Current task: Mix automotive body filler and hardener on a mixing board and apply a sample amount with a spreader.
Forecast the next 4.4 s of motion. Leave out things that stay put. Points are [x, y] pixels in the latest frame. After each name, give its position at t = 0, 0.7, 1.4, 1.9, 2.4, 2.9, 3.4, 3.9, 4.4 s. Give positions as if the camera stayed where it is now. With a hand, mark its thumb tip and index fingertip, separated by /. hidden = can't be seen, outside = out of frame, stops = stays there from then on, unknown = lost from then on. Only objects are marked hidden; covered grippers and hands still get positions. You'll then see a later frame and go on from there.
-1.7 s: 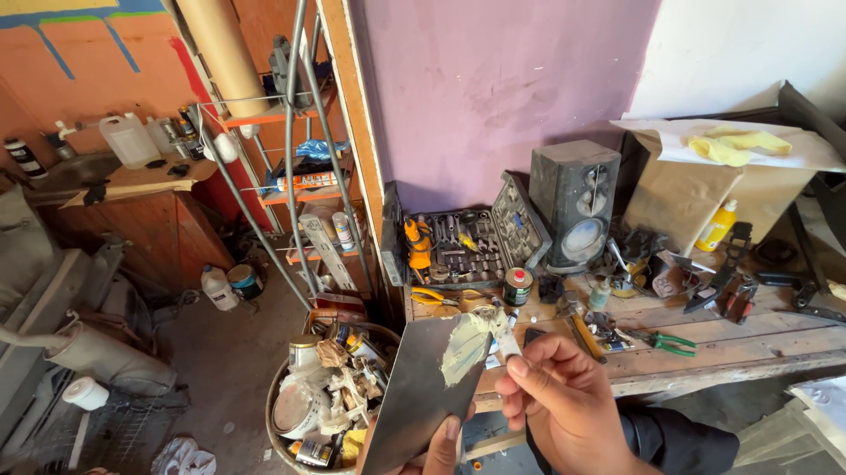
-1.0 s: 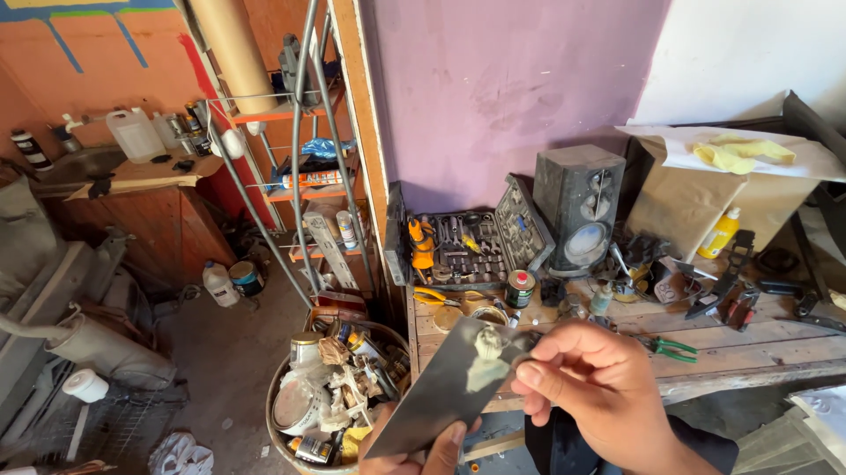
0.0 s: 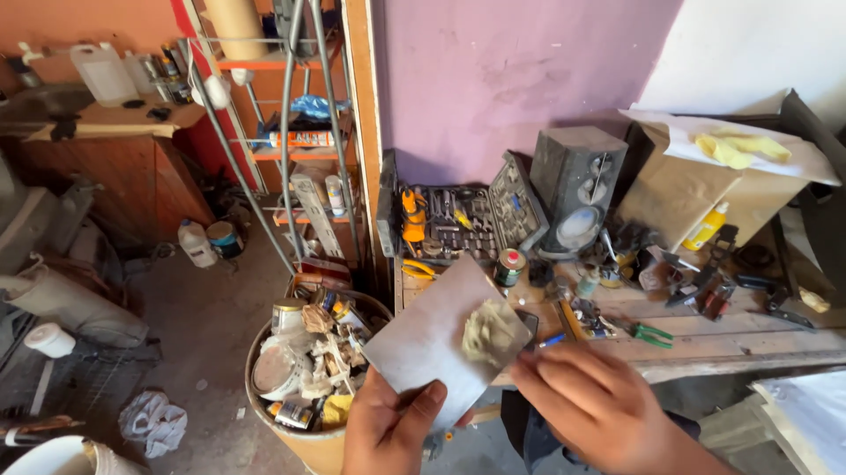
square metal mixing board: [447, 343] [460, 354] [496, 370] [488, 371] [442, 335] [393, 308] [377, 308] [376, 341] [289, 438]
small metal spatula: [508, 362] [543, 372] [580, 355] [581, 358] [511, 341] [453, 278] [444, 259] [400, 306] [342, 368]
left hand: [436, 396]/[427, 353] [447, 405]/[436, 354] [489, 424]/[475, 372] [485, 428]/[469, 377] [435, 378]/[415, 330] [384, 349]/[371, 311] [382, 343]/[356, 313] [392, 379]/[358, 352] outside/[280, 459]
right hand: [524, 378]/[520, 363] [571, 382]/[566, 367] [603, 391]/[605, 378] [603, 380]/[604, 370] [532, 345]/[530, 337] [471, 296]/[465, 288] [459, 265]/[454, 255] [449, 288]/[436, 284] [384, 375]/[364, 367]

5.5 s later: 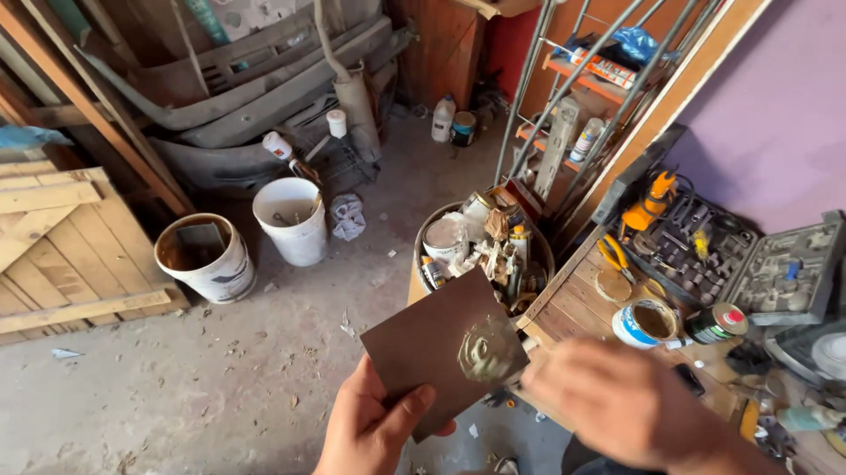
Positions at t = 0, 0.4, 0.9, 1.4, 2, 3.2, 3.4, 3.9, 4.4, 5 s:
square metal mixing board: [444, 352] [453, 356] [468, 361] [473, 363] [498, 363] [338, 404] [319, 405] [288, 407] [291, 394] [257, 340]
small metal spatula: [510, 384] [523, 344] [561, 373] [559, 393] [592, 351] [419, 356] [408, 358] [344, 394] [355, 370] [346, 300]
left hand: [425, 396]/[427, 352] [431, 398]/[434, 355] [446, 401]/[450, 358] [452, 402]/[452, 356] [465, 397]/[463, 356] [346, 461]/[306, 432] [332, 460]/[291, 436] [295, 458]/[260, 430] [292, 446]/[256, 415] [271, 391]/[228, 372]
right hand: [539, 387]/[527, 367] [541, 379]/[533, 368] [582, 394]/[569, 372] [586, 416]/[575, 394] [619, 372]/[619, 358] [452, 363]/[445, 355] [432, 363]/[425, 355] [380, 404]/[355, 399] [391, 387]/[359, 381] [381, 311]/[375, 308]

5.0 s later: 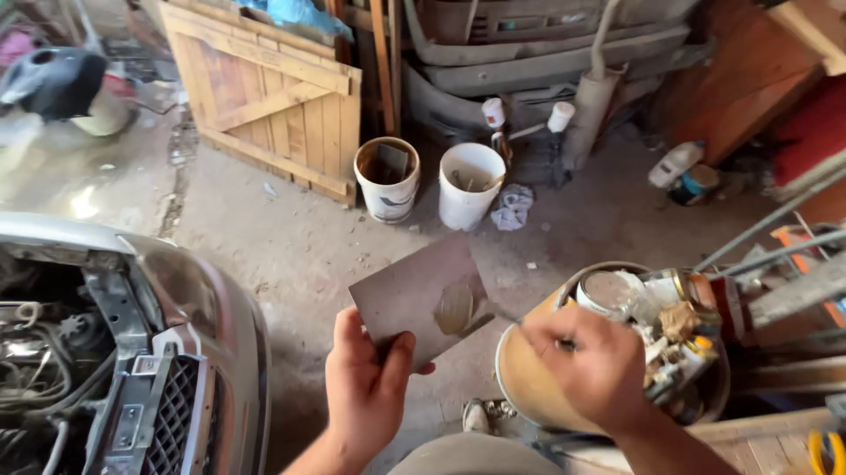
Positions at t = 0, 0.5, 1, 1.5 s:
square metal mixing board: [422, 302] [477, 275] [464, 226] [432, 167]
small metal spatula: [506, 315] [535, 276] [519, 241] [484, 138]
left hand: [409, 351]/[387, 312] [473, 316]/[448, 288] [461, 266]/[436, 239] [433, 201]/[407, 179]
right hand: [532, 347]/[529, 341] [551, 288]/[548, 278] [535, 258]/[534, 252] [508, 162]/[508, 167]

